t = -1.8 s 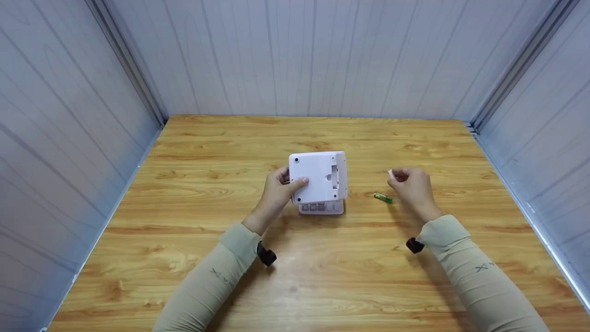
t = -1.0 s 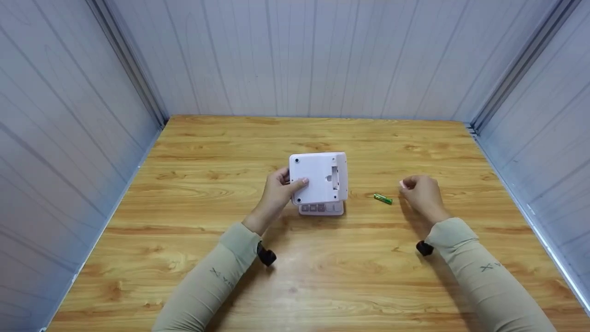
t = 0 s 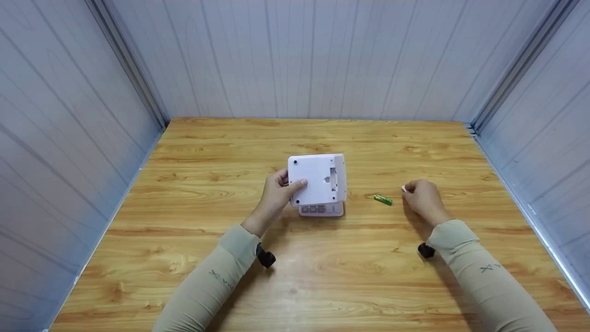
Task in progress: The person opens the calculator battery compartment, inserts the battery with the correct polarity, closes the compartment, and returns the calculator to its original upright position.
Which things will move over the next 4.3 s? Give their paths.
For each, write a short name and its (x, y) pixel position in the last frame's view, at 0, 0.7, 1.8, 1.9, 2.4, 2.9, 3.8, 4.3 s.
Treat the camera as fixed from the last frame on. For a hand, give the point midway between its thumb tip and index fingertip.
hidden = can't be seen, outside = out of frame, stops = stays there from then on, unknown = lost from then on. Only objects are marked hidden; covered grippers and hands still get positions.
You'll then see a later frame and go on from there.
green battery: (383, 199) (383, 199) (381, 199) (381, 199) (377, 196) (373, 187) (363, 183) (353, 181)
right hand: (400, 189) (395, 183) (374, 197) (374, 199) (372, 196) (368, 187) (359, 178) (350, 176)

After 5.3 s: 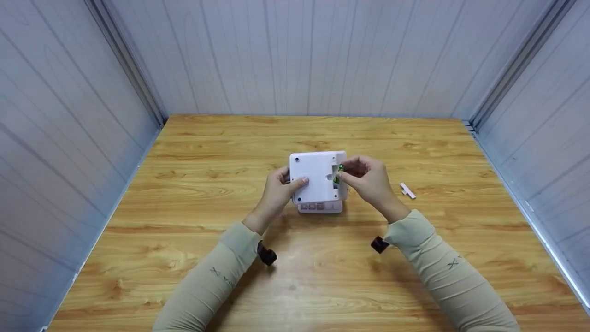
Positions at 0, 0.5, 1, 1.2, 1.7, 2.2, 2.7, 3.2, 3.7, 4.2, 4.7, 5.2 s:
right hand: (336, 169) (335, 172) (337, 169) (339, 167) (339, 169) (338, 171) (339, 171) (355, 169) (370, 170) (380, 172) (388, 176) (396, 179)

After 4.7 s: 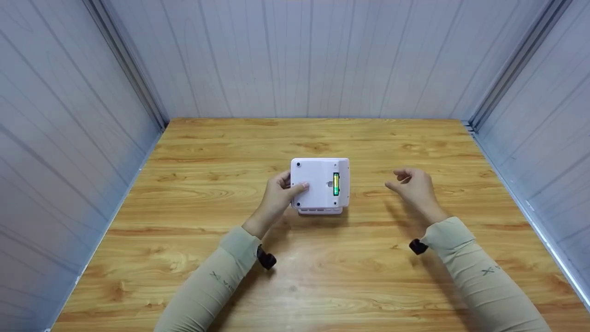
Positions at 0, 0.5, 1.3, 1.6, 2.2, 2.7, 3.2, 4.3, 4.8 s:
pale pink battery cover: (406, 190) (406, 190) (405, 187) (405, 187) (407, 188) (404, 187) (399, 183) (378, 179) (371, 177)
right hand: (387, 176) (395, 180) (401, 188) (399, 190) (401, 192) (399, 190) (392, 184) (372, 179) (364, 176)

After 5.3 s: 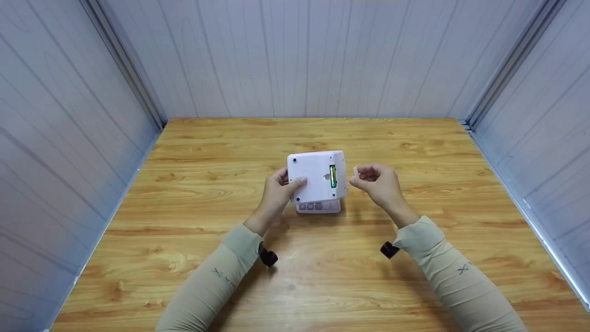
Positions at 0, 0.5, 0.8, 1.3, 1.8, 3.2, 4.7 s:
pale pink battery cover: (357, 173) (347, 173) (341, 174) (334, 177) (334, 177) (333, 177) (332, 183)
right hand: (350, 174) (341, 174) (336, 175) (330, 175) (331, 176) (336, 170) (335, 178)

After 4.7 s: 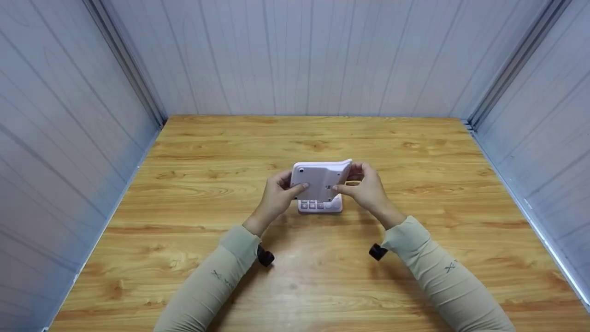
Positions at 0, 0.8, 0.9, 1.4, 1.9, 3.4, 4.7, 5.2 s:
pale pink calculator: (320, 181) (325, 174) (324, 173) (325, 170) (327, 172) (341, 171) (361, 176) (369, 180)
left hand: (305, 179) (311, 180) (311, 179) (313, 178) (319, 183) (317, 182) (340, 200) (350, 203)
right hand: (338, 177) (338, 174) (337, 175) (337, 174) (338, 172) (358, 169) (379, 172) (386, 175)

